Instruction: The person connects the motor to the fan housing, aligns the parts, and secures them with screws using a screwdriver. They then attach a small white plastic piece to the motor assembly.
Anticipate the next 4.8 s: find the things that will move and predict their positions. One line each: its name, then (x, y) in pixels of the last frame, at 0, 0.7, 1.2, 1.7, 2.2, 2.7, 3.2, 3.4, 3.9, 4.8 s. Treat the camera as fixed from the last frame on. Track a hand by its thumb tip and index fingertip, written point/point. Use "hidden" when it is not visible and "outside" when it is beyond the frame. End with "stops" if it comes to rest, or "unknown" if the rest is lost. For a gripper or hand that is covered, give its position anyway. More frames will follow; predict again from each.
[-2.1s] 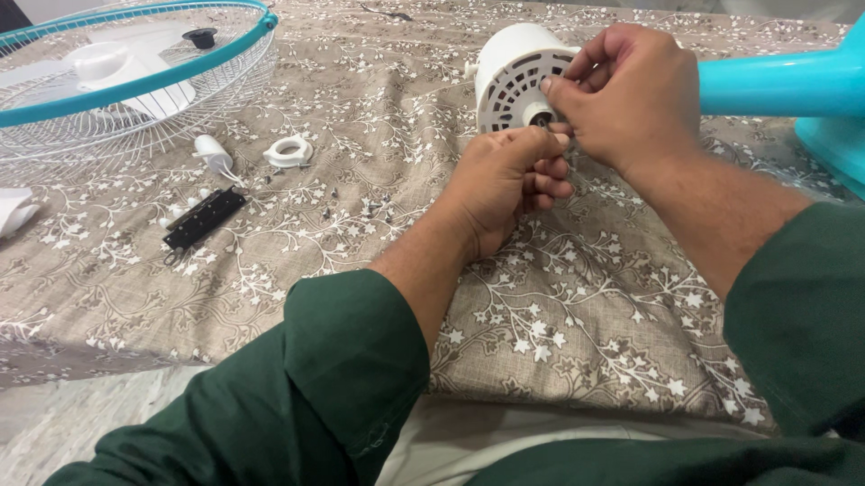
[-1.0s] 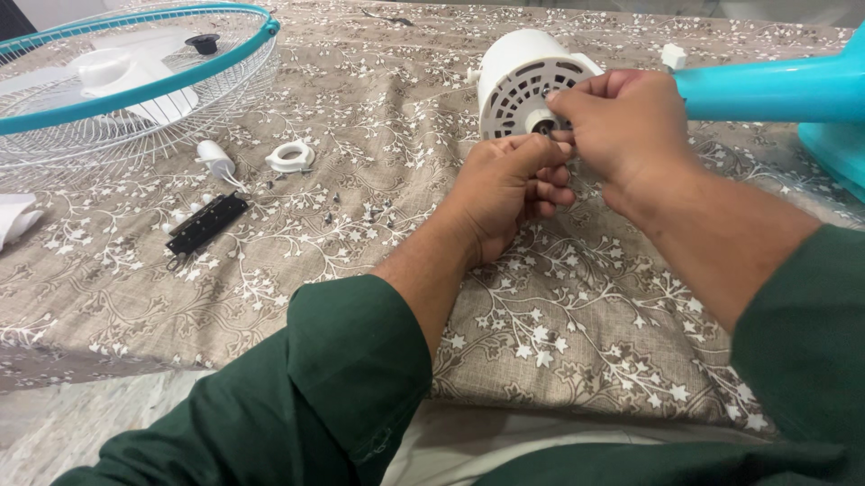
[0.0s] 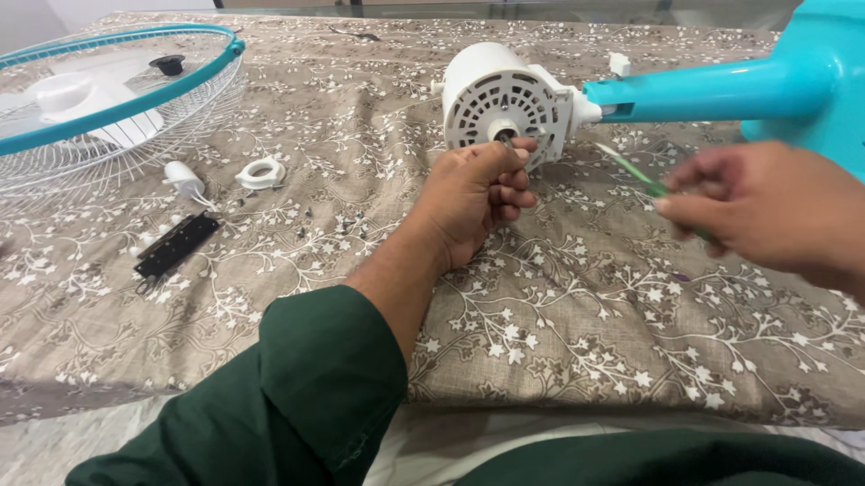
green-handled screwdriver: (657, 192) (549, 143) (550, 142) (549, 139) (545, 145) (531, 127) (527, 129) (539, 143) (544, 140) (537, 148)
left hand: (517, 155)/(533, 148) (518, 157)/(533, 149) (521, 155)/(535, 148) (519, 156)/(536, 146) (516, 157)/(531, 149) (516, 154)/(523, 161) (514, 153)/(519, 165) (514, 152)/(528, 158) (515, 155)/(525, 162) (513, 154)/(525, 165)
right hand: (667, 210)/(680, 211) (554, 156)/(569, 145) (556, 155)/(572, 147) (554, 151)/(569, 144) (550, 131)/(537, 146) (533, 126)/(525, 142) (526, 130)/(528, 145) (534, 126)/(528, 146) (534, 127)/(531, 140) (532, 135)/(523, 151)

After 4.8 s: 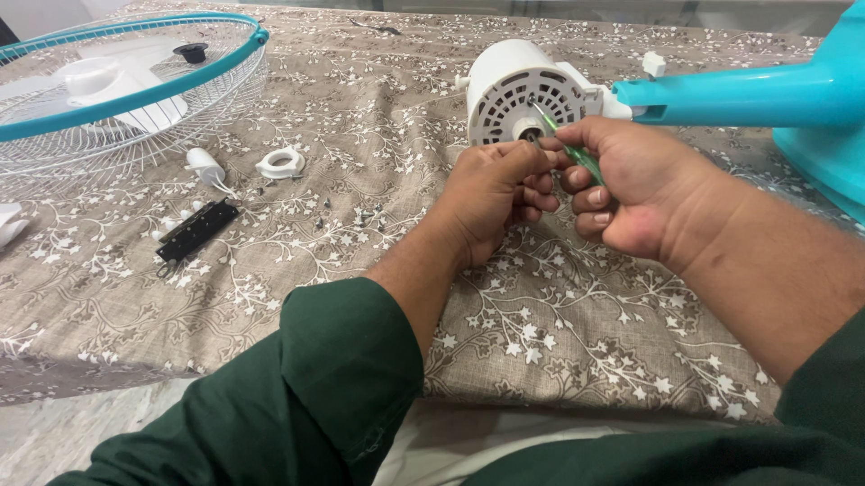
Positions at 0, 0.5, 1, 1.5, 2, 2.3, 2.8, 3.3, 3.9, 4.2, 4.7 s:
right hand: (565, 136)/(555, 151) (558, 138)/(560, 158) (563, 138)/(562, 157) (570, 129)/(555, 152) (564, 127)/(560, 147) (564, 126)/(564, 145) (569, 120)/(562, 142) (558, 130)/(559, 138) (576, 119)/(561, 139) (569, 124)/(563, 135) (575, 124)/(572, 128)

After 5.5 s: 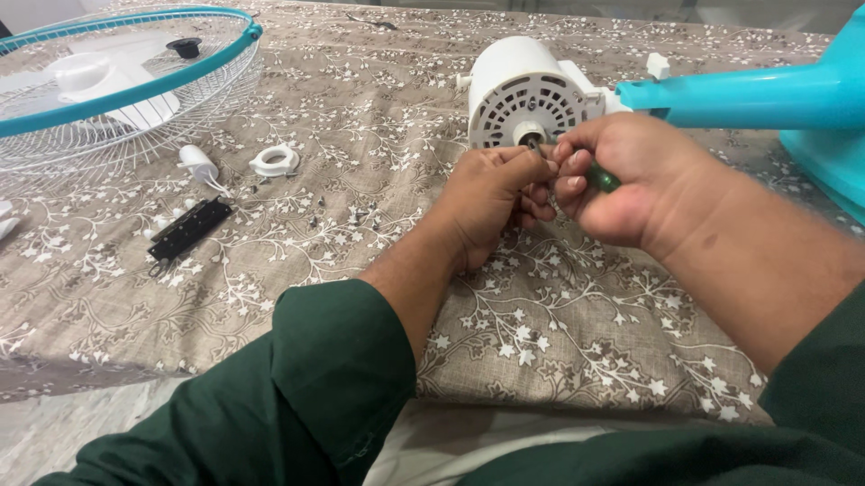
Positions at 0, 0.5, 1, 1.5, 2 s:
green-handled screwdriver: (584, 167) (603, 200) (595, 211) (593, 208) (584, 212)
left hand: (548, 161)/(549, 178) (557, 183)/(568, 176) (563, 182)/(569, 180) (564, 185)/(561, 199) (485, 232)/(468, 209)
right hand: (567, 136)/(561, 141) (588, 202)/(604, 196) (578, 222)/(599, 209) (581, 221)/(600, 212) (573, 228)/(591, 219)

